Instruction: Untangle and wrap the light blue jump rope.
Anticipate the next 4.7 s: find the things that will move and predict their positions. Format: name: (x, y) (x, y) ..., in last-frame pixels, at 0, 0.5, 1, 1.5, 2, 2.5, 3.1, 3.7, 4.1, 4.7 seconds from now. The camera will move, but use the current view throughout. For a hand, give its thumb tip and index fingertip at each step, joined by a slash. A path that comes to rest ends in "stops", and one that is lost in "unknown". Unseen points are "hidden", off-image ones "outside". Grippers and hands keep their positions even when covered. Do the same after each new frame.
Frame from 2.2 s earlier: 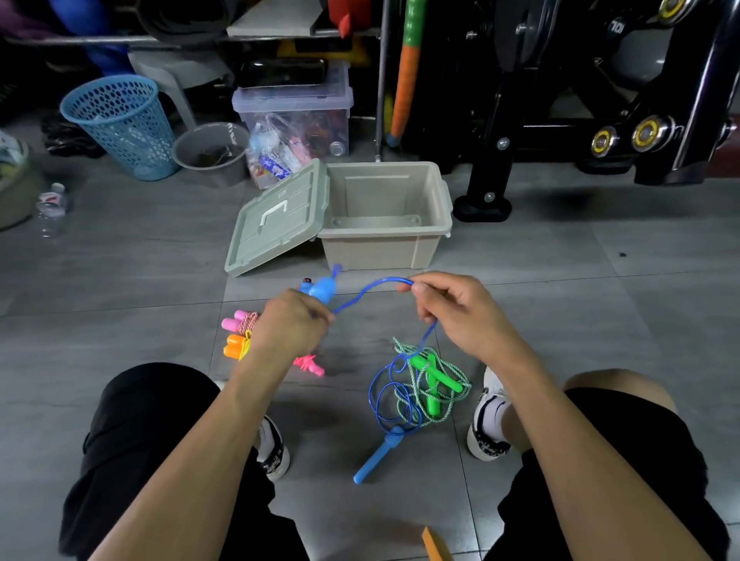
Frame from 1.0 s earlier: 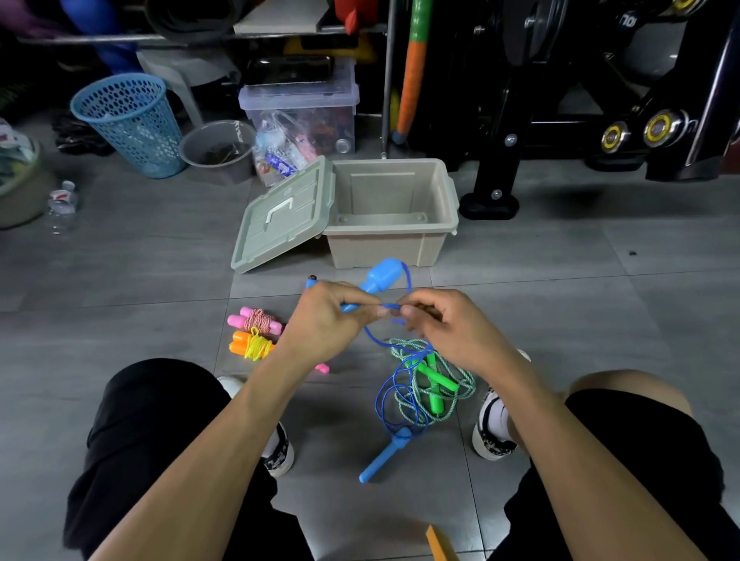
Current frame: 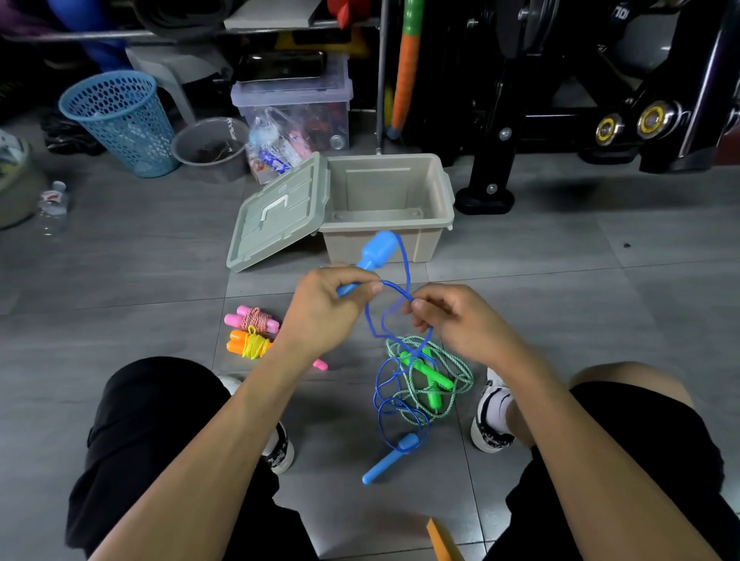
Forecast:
light blue jump rope: (395, 345) (414, 360) (403, 339) (401, 356) (389, 277) (396, 365) (381, 355) (379, 337) (384, 362) (366, 355)
left hand: (378, 285)/(382, 287) (351, 323)/(361, 318) (355, 273)/(363, 276) (382, 313)/(385, 310) (314, 286)/(323, 295) (399, 326)/(401, 325) (387, 326)/(387, 317) (336, 319)/(334, 329) (392, 318)/(393, 320) (381, 317)/(378, 319)
right hand: (413, 304)/(403, 315) (429, 280)/(413, 289) (420, 327)/(414, 342) (405, 300)/(397, 314) (431, 293)/(424, 310) (408, 314)/(410, 333) (411, 318)/(416, 336) (429, 314)/(422, 327) (407, 314)/(406, 330) (414, 312)/(411, 330)

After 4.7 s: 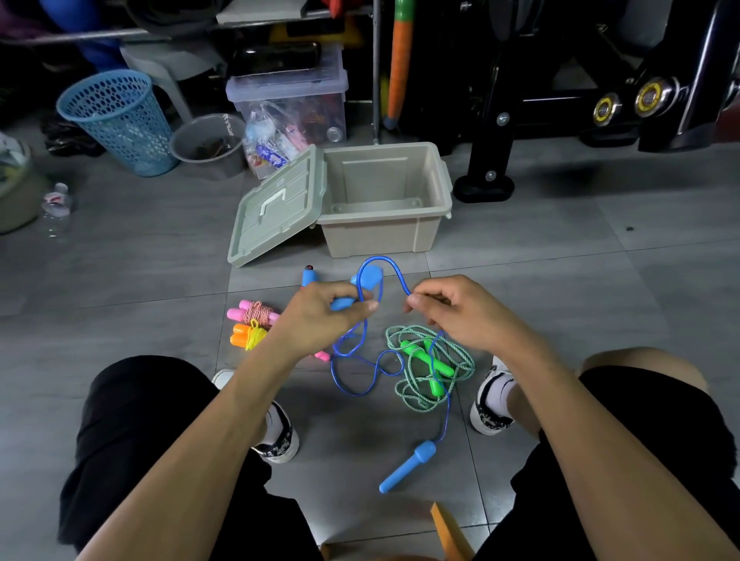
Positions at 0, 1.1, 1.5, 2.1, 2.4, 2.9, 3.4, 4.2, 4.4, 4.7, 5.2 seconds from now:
light blue jump rope: (361, 341) (360, 338) (383, 359) (357, 338) (367, 342) (370, 344) (350, 344) (376, 316) (355, 346) (387, 333) (378, 318)
left hand: (375, 304)/(372, 306) (325, 260)/(334, 266) (388, 311)/(385, 317) (352, 312)/(360, 314) (369, 288)/(373, 293) (384, 312)/(385, 305) (361, 299)/(362, 296) (337, 260)/(342, 260) (351, 303)/(357, 301) (394, 306)/(400, 308) (351, 272)/(361, 280)
right hand: (408, 297)/(405, 315) (430, 288)/(423, 304) (404, 295)/(403, 310) (418, 272)/(407, 286) (403, 289)/(396, 308) (396, 300)/(398, 319) (418, 293)/(413, 309) (429, 287)/(423, 303) (422, 288)/(415, 303) (405, 306)/(404, 321) (402, 327)/(406, 318)

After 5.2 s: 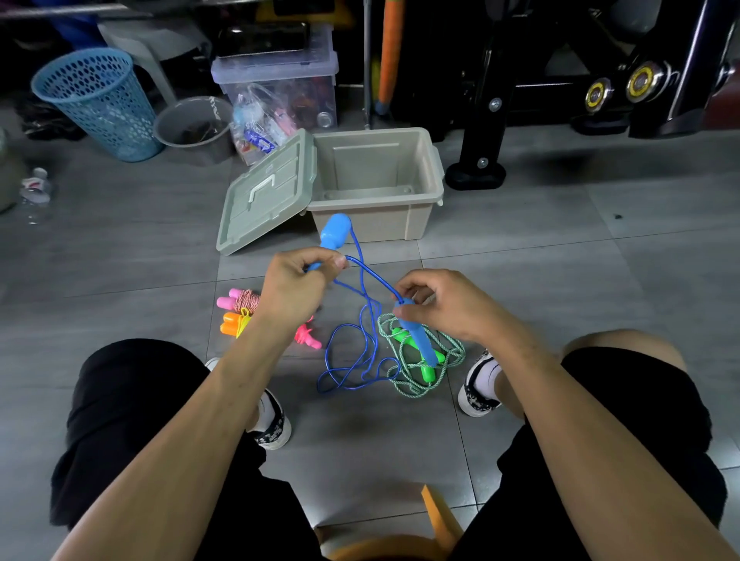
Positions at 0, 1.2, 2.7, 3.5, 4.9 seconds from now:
light blue jump rope: (368, 303) (385, 298) (377, 268) (347, 233) (425, 336)
left hand: (340, 256)/(350, 264) (381, 291)/(390, 272) (378, 271)/(347, 303) (359, 268)/(338, 273) (415, 299)/(380, 338)
right hand: (392, 312)/(396, 303) (397, 255)/(398, 267) (414, 260)/(415, 285) (397, 261)/(387, 283) (408, 277)/(422, 278)

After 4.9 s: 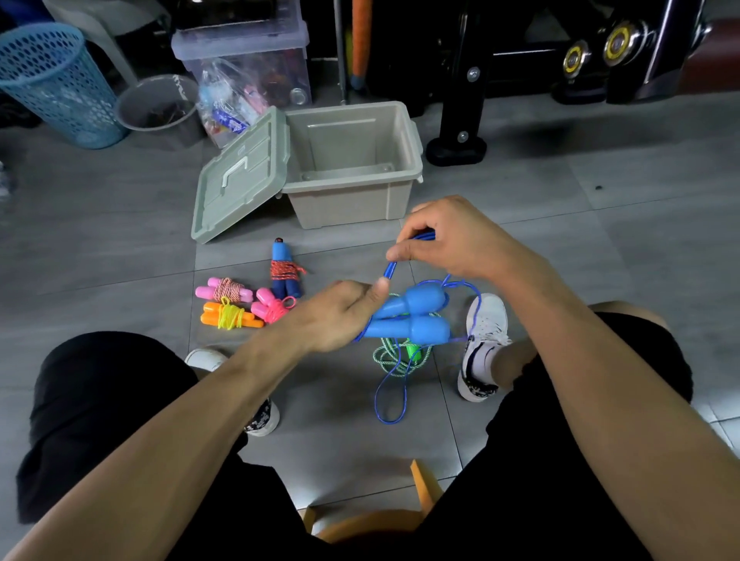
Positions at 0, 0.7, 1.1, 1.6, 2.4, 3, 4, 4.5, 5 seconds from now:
light blue jump rope: (402, 317) (315, 221) (376, 272) (387, 302) (342, 252) (391, 307) (377, 284) (381, 306) (341, 253)
left hand: (390, 279)/(357, 321) (287, 239)/(305, 246) (358, 253)/(340, 267) (367, 289)/(361, 287) (332, 245)/(326, 246) (379, 303)/(367, 303) (366, 275)/(368, 266) (394, 302)/(380, 302) (344, 234)/(335, 248)
right hand: (382, 257)/(398, 257) (385, 283)/(392, 294) (381, 248)/(384, 255) (389, 256)/(402, 249) (375, 292)/(394, 299) (384, 274)/(405, 270) (399, 258)/(405, 268) (413, 260)/(424, 267) (381, 295)/(401, 305)

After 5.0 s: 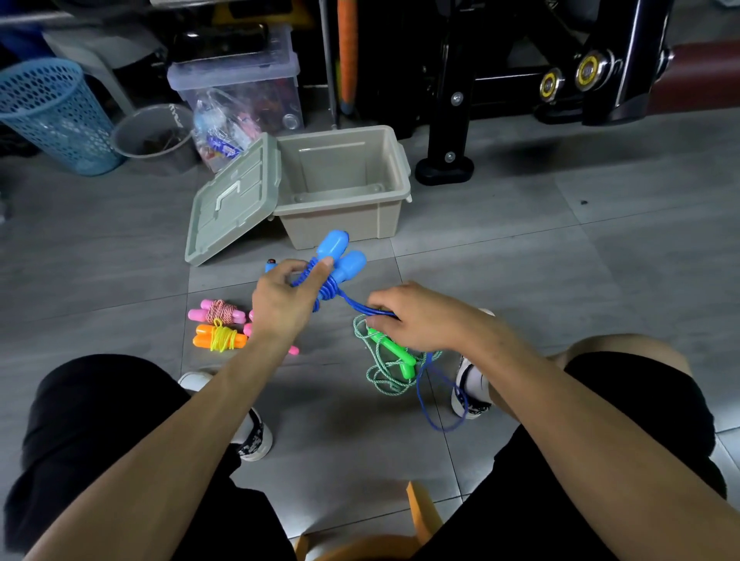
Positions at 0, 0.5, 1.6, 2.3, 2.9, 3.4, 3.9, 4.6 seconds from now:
light blue jump rope: (326, 275) (383, 334) (377, 309) (335, 311) (326, 266) (339, 264) (332, 262) (348, 267)
left hand: (329, 256)/(321, 270) (390, 335)/(370, 332) (368, 278)/(352, 315) (316, 284)/(323, 313) (296, 245)/(303, 291) (350, 259)/(325, 285) (341, 258)/(312, 288) (361, 271)/(336, 261)
right hand: (366, 316)/(386, 325) (396, 295)/(406, 293) (382, 285)/(390, 295) (379, 262)/(393, 275) (338, 310)/(360, 316) (361, 282)/(401, 299) (360, 294)/(382, 309) (364, 259)/(375, 260)

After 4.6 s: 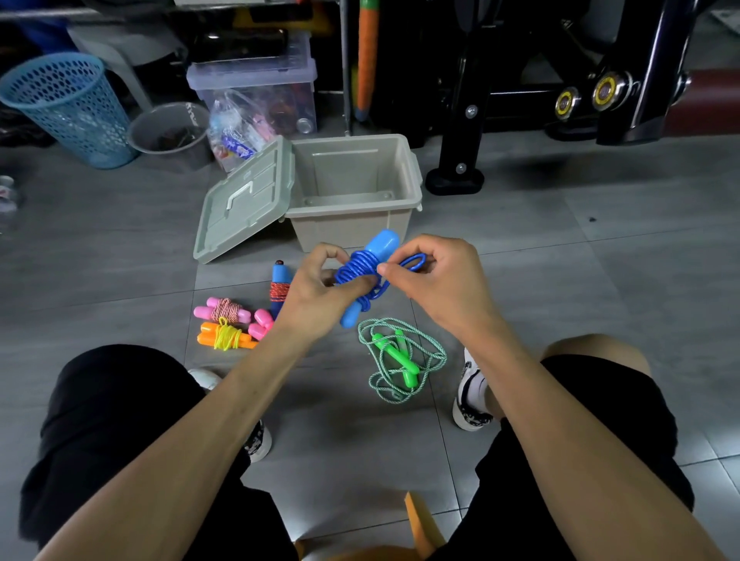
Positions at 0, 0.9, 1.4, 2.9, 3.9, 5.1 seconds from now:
light blue jump rope: (363, 273) (357, 293) (374, 321) (354, 304) (354, 299) (357, 297)
left hand: (375, 277)/(351, 267) (344, 271)/(350, 275) (364, 298)/(366, 298) (334, 267)/(340, 265) (327, 264)/(343, 275) (341, 275)/(351, 280)
right hand: (380, 267)/(391, 268) (372, 260)/(368, 269) (367, 277)/(374, 272) (366, 275)/(352, 250) (363, 265)/(362, 263) (358, 282)/(363, 281)

